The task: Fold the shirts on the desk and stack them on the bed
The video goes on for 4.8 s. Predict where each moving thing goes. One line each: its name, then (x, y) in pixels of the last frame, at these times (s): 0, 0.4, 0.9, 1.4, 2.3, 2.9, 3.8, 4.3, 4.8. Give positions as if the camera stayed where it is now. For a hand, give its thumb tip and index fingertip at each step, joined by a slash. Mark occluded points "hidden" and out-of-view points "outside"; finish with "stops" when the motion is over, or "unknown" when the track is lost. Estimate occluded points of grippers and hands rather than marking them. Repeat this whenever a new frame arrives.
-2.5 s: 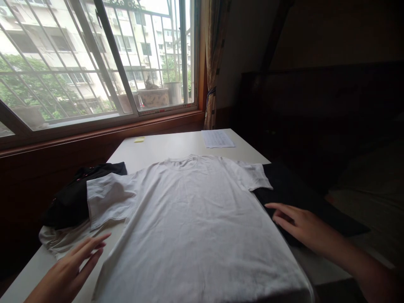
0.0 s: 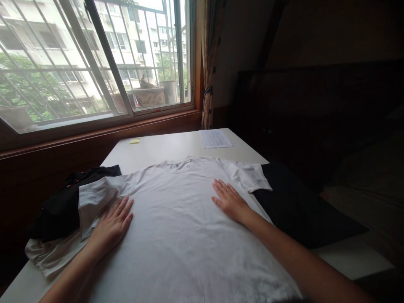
white T-shirt: (180, 226) (171, 226) (177, 226) (184, 223) (187, 221) (187, 221) (180, 212) stops
left hand: (129, 215)/(132, 200) (112, 217)/(119, 203) (118, 213)/(133, 199) (155, 185)/(153, 178) (154, 186)/(152, 177) (153, 186)/(152, 178) (161, 171)/(158, 165) (162, 172)/(164, 166) (172, 172)/(170, 165)
right hand: (214, 197)/(212, 184) (202, 204)/(201, 189) (225, 197)/(224, 183) (230, 167)/(229, 163) (245, 164)/(247, 159) (248, 155)/(245, 153) (184, 167)/(186, 160) (187, 166)/(186, 162) (180, 173)/(177, 166)

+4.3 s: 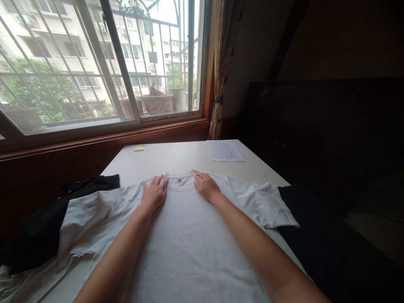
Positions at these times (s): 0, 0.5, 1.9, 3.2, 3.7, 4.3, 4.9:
left hand: (166, 187)/(169, 180) (177, 189)/(175, 179) (169, 185)/(167, 176) (143, 193)/(140, 185) (143, 194)/(142, 185) (159, 189)/(155, 181) (156, 189)/(153, 181)
right hand: (194, 182)/(193, 177) (186, 190)/(183, 181) (193, 184)/(193, 174) (214, 187)/(211, 179) (208, 188)/(204, 180) (200, 187)/(202, 176) (199, 176)/(194, 172)

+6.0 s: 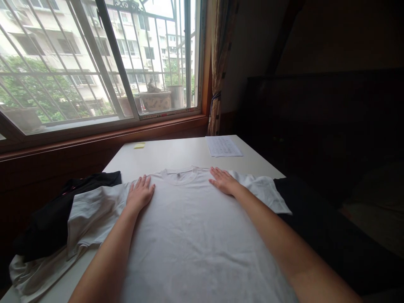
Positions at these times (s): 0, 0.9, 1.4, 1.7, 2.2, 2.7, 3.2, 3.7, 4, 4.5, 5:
white T-shirt: (185, 233) (186, 236) (186, 237) (187, 237) (186, 239) (185, 241) (182, 241) (183, 241) (183, 241) (188, 240) (187, 232)
right hand: (210, 180)/(209, 170) (261, 177)/(272, 174) unknown

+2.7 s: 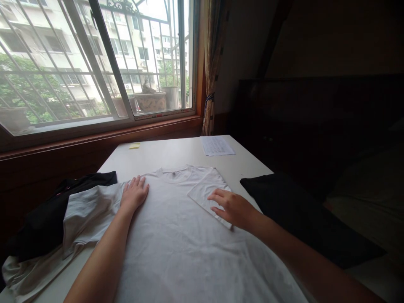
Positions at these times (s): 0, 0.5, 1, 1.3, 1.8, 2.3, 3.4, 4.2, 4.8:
left hand: (147, 185)/(144, 178) (174, 184)/(176, 178) (195, 187)/(197, 175) (193, 188)/(195, 177) (209, 175)/(208, 168) (215, 168)/(211, 160) (223, 181)/(223, 172) stops
right hand: (214, 209)/(207, 201) (248, 210)/(241, 204) (247, 207)/(242, 201) (248, 207)/(245, 207) (246, 209)/(241, 210) (246, 212)/(240, 212) (245, 213)/(240, 212) (232, 219)/(230, 221) (233, 220)/(233, 222)

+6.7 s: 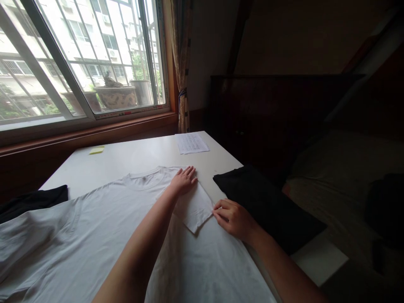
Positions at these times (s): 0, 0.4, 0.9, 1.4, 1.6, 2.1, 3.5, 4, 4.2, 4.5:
white T-shirt: (148, 239) (149, 240) (149, 241) (148, 248) (145, 253) (145, 253) (145, 253) (147, 253) (146, 253) (141, 260)
left hand: (196, 179)/(196, 169) (204, 197)/(207, 184) (208, 268)/(216, 234) (127, 261)/(140, 238) (107, 249)/(114, 226) (109, 249)/(115, 226) (64, 247)/(70, 231) outside outside outside
right hand: (216, 213)/(214, 218) (217, 210)/(217, 218) (218, 207)/(222, 213) (217, 206)/(221, 213) (211, 205)/(205, 202) (169, 198)/(173, 183) (184, 187)/(187, 175) (187, 186)/(186, 177) stops

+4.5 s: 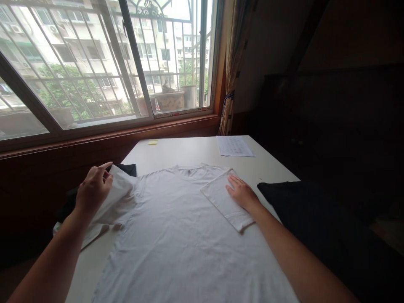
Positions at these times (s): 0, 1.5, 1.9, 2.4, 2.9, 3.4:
white T-shirt: (188, 232) (191, 232) (185, 227) stops
left hand: (112, 176)/(111, 165) (123, 225)/(126, 220) (120, 225)/(124, 226) (120, 229)/(126, 228) (122, 227)/(127, 218) (121, 226)/(123, 221)
right hand: (228, 186)/(227, 178) (165, 178)/(164, 174) (145, 177)/(145, 172) (148, 174)/(146, 172) (146, 180)/(144, 173) (147, 235)/(151, 230)

